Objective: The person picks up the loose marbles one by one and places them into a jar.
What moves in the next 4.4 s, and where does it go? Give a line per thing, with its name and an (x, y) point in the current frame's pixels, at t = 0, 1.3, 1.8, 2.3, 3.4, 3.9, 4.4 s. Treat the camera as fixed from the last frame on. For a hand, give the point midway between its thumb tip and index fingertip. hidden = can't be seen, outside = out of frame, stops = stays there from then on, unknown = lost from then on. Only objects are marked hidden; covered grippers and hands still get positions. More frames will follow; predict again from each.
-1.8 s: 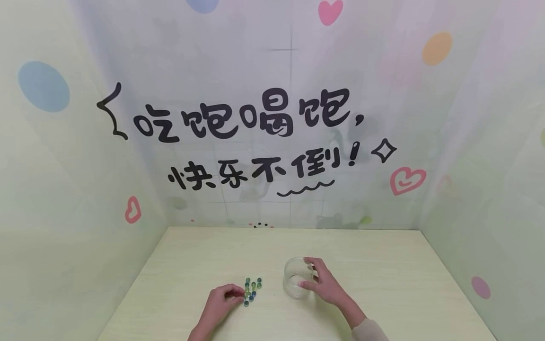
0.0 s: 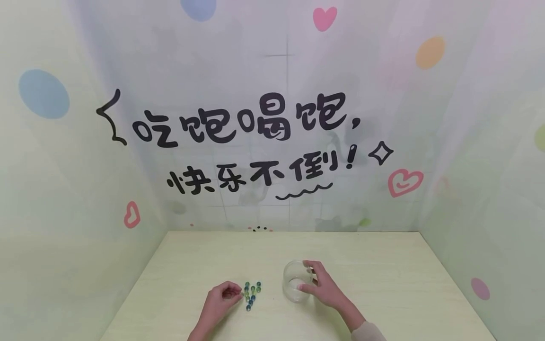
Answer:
pale green glass marble: (243, 293) (244, 284) (247, 283) (250, 281) (258, 278) (262, 276) (266, 273)
left hand: (235, 293) (238, 285) (239, 283) (243, 281) (250, 275) (254, 273) (259, 270)

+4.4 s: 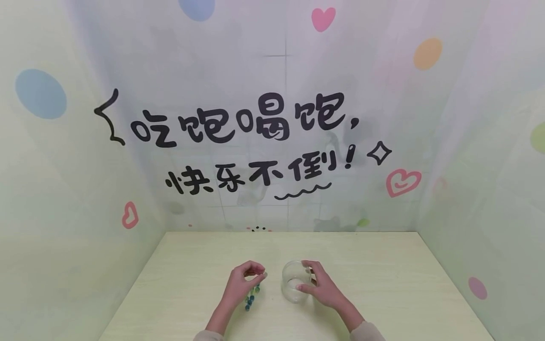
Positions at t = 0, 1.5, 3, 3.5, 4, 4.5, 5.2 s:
pale green glass marble: (265, 273) (279, 270) (291, 271) (292, 281) (293, 290) (294, 301) (294, 301)
left hand: (258, 270) (271, 267) (285, 268) (290, 269) (277, 265) (257, 268) (241, 273)

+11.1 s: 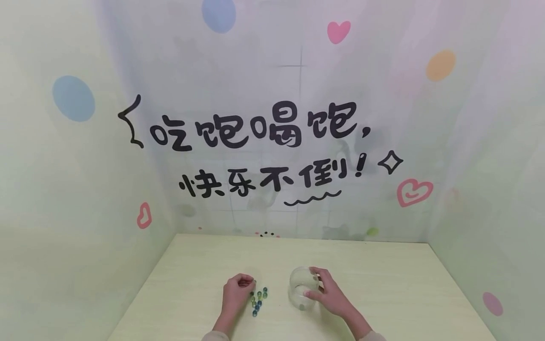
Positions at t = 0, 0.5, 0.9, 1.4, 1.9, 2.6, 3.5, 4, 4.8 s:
green glass marble: (254, 283) (256, 276) (263, 273) (271, 271) (275, 272) (285, 275) (293, 278) (296, 279) (308, 287)
left hand: (247, 280) (249, 275) (256, 271) (264, 269) (268, 270) (278, 273) (286, 275) (289, 275) (279, 274)

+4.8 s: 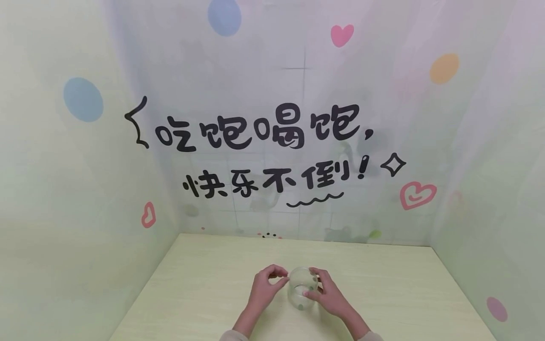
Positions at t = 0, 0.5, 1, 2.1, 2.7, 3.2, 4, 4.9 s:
left hand: (280, 274) (276, 272) (269, 270) (250, 275) (247, 281) (245, 286) (243, 290) (248, 292)

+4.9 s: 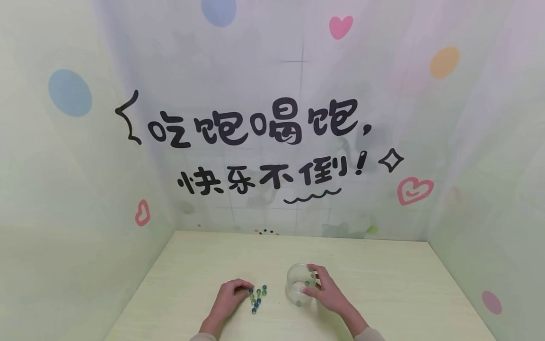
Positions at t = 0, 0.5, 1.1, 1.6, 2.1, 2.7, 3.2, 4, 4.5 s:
blue glass marble: (251, 291) (251, 290) (252, 289) (256, 283) (260, 278) (267, 275) (274, 274) (283, 273) (289, 274)
left hand: (245, 289) (245, 289) (246, 288) (249, 282) (253, 277) (260, 272) (266, 272) (277, 271) (283, 271)

